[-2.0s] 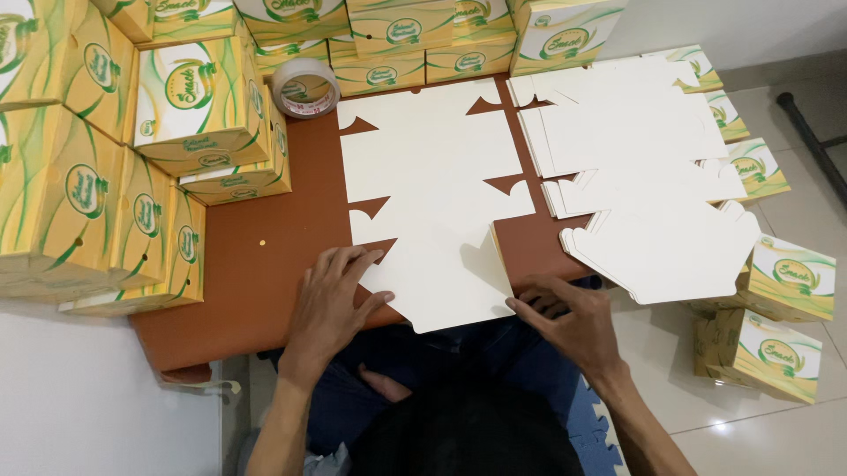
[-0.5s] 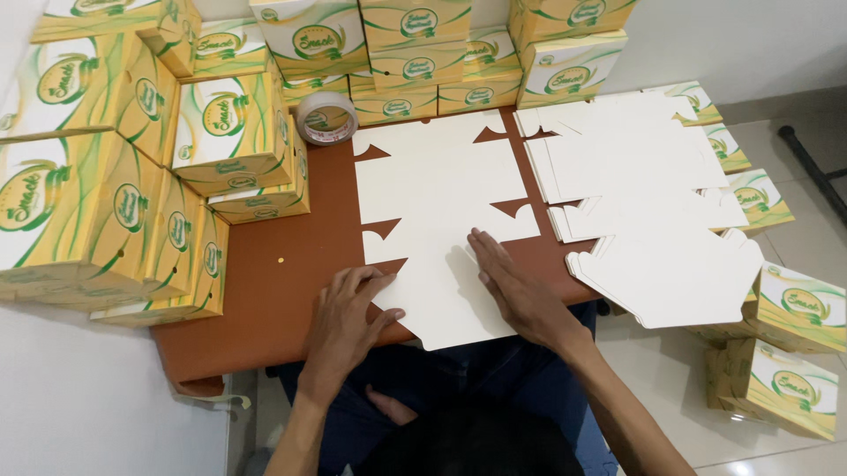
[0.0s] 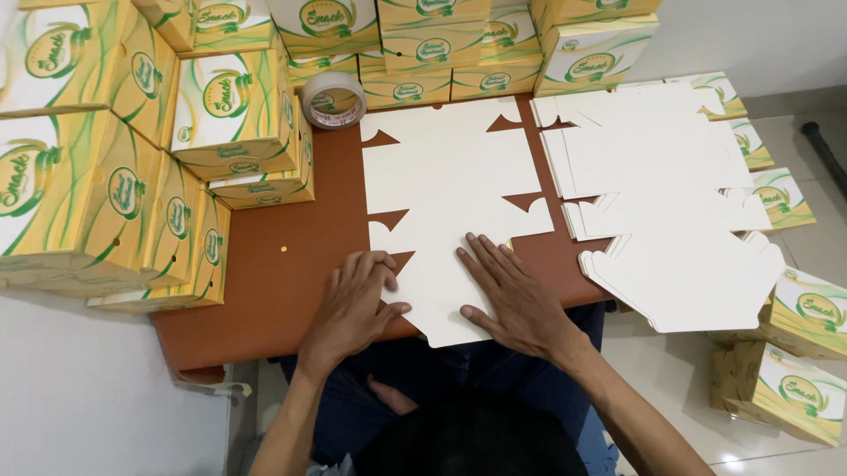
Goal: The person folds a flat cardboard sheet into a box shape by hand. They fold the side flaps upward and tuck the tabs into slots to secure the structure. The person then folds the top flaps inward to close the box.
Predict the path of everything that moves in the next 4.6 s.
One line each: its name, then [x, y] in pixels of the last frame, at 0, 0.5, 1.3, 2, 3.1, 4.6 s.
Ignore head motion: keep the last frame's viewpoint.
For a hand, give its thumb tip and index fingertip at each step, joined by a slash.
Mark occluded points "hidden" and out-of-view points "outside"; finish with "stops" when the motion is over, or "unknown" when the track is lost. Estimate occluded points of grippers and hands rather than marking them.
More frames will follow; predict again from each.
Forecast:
left hand: [404, 309]/[393, 293] [407, 278]/[401, 274] [421, 302]/[391, 250] [453, 311]/[450, 269] [473, 322]/[465, 271] [451, 341]/[445, 297]
right hand: [454, 308]/[455, 250] [453, 309]/[454, 251] [458, 309]/[457, 251] [471, 301]/[465, 249] [468, 307]/[461, 254] [500, 338]/[496, 292]

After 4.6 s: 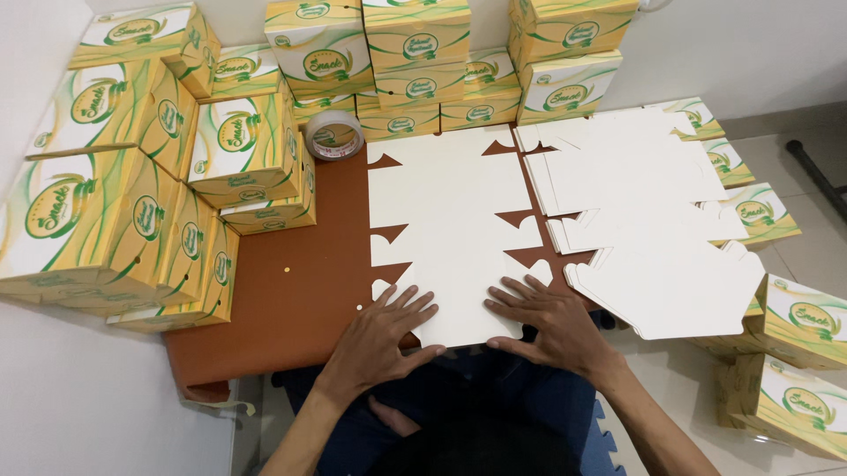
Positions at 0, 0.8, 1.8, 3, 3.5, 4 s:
left hand: [443, 350]/[436, 308] [423, 338]/[455, 339] [427, 338]/[455, 321] [476, 262]/[479, 230] [476, 262]/[479, 230] [459, 276]/[446, 197]
right hand: [489, 346]/[484, 302] [493, 331]/[478, 324] [497, 331]/[475, 318] [515, 210]/[528, 181] [508, 182]/[509, 175] [450, 234]/[459, 217]

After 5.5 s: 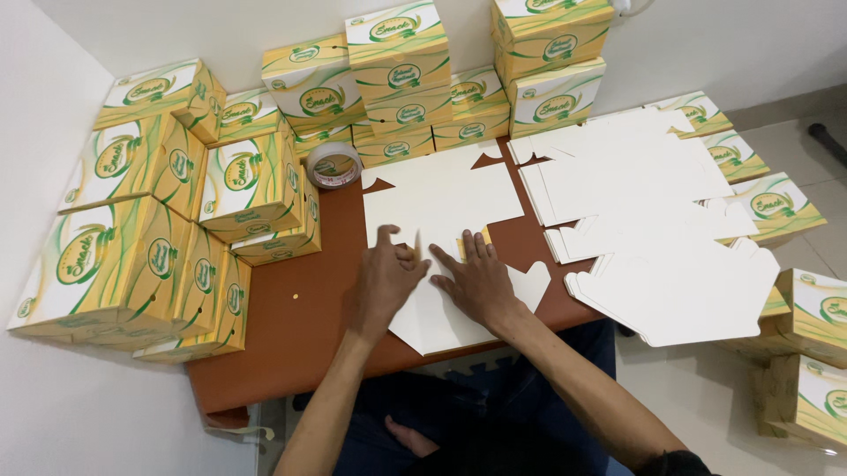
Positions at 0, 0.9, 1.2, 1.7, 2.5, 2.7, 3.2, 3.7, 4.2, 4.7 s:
die-cut cardboard snack box sheet: [447, 243] [446, 250] [447, 249] [436, 253] [438, 220] stops
left hand: [426, 266]/[402, 232] [404, 274]/[407, 240] [383, 284]/[394, 265] [373, 287]/[381, 284] [378, 252]/[379, 252] [382, 249]/[376, 253] [380, 255]/[373, 224] [435, 260]/[433, 248] [435, 265]/[432, 258] [415, 262]/[394, 192]
right hand: [432, 273]/[434, 248] [490, 252]/[477, 217] [506, 256]/[498, 231] [538, 258]/[507, 256] [497, 220]/[527, 202] [485, 224]/[541, 175] [467, 236]/[466, 234] [447, 246]/[452, 224] [450, 257]/[448, 249] [473, 220]/[473, 185]

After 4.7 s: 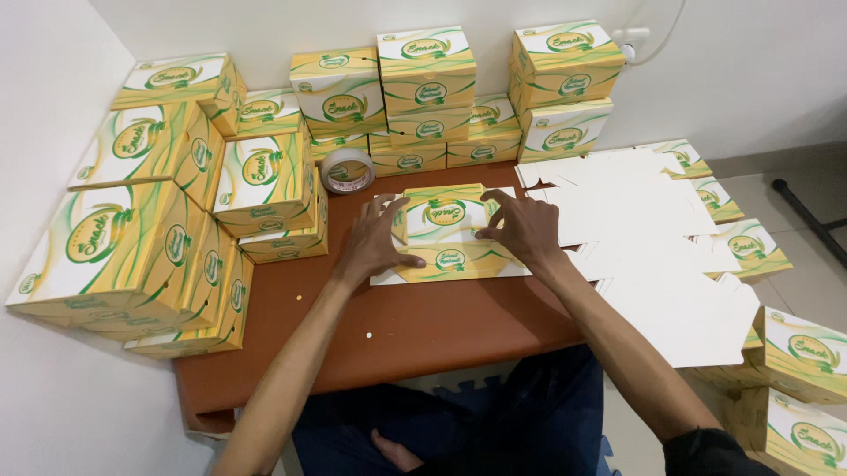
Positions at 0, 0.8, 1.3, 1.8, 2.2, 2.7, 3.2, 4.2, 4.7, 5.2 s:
die-cut cardboard snack box sheet: [447, 235] [446, 233] [448, 237] [449, 239] [451, 238] [450, 242] [447, 251] [448, 251] [418, 285] [438, 261]
left hand: [425, 270]/[409, 201] [414, 254]/[390, 168] [412, 252]/[402, 201] [407, 251]/[397, 210] [403, 249]/[410, 236] [380, 281]/[413, 257] [414, 276]/[421, 263] [452, 281]/[446, 257] [419, 297]/[405, 281] [420, 260]/[435, 237]
right hand: [482, 234]/[485, 202] [482, 242]/[496, 190] [481, 240]/[494, 211] [495, 249]/[500, 233] [501, 239]/[493, 239] [518, 257]/[484, 251] [488, 269]/[467, 252] [491, 251]/[469, 248] [490, 274]/[466, 265] [469, 321]/[450, 319]

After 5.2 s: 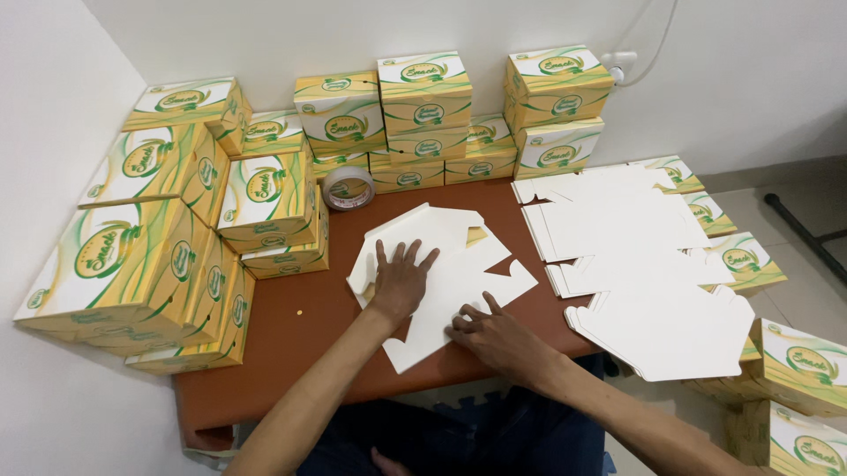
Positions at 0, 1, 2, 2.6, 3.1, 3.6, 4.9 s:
die-cut cardboard snack box sheet: [439, 278] [439, 258] [441, 263] [441, 262] [443, 260] [441, 260] [452, 261]
left hand: [422, 277]/[437, 253] [447, 273]/[457, 250] [470, 308]/[476, 285] [475, 327]/[475, 291] [488, 332]/[488, 292] [489, 324]/[488, 290] [379, 315]/[398, 300]
right hand: [471, 337]/[451, 335] [499, 293]/[523, 269] [510, 288]/[524, 262] [526, 290]/[534, 258] [526, 281]/[535, 253] [507, 300]/[496, 260] [455, 330]/[448, 301]

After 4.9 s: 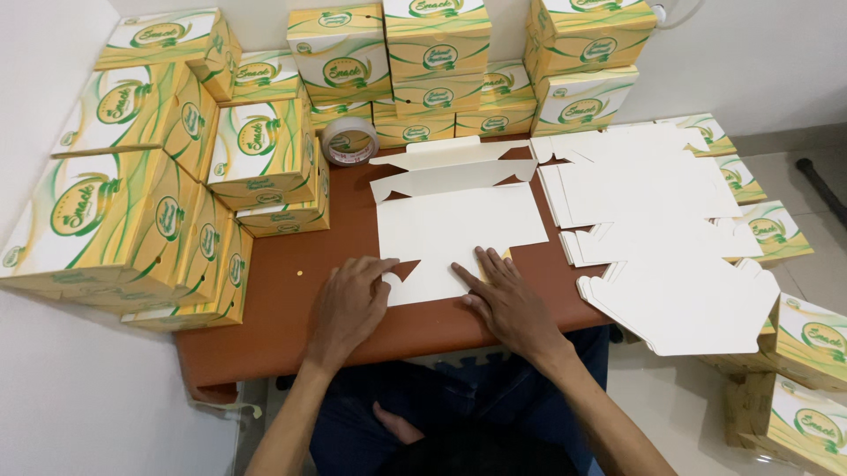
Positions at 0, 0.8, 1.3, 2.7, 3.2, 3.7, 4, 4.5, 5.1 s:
left hand: [380, 280]/[400, 265] [421, 294]/[374, 232] [441, 293]/[441, 268] [466, 309]/[453, 275] [471, 315]/[453, 276] [473, 321]/[448, 278] [479, 326]/[449, 279] [479, 330]/[449, 277] [415, 285]/[412, 264]
right hand: [459, 297]/[453, 266] [457, 300]/[449, 270] [456, 299]/[453, 267] [497, 290]/[471, 277] [488, 296]/[471, 277] [483, 301]/[471, 276] [482, 298]/[470, 273] [484, 300]/[472, 275] [527, 276]/[522, 246]

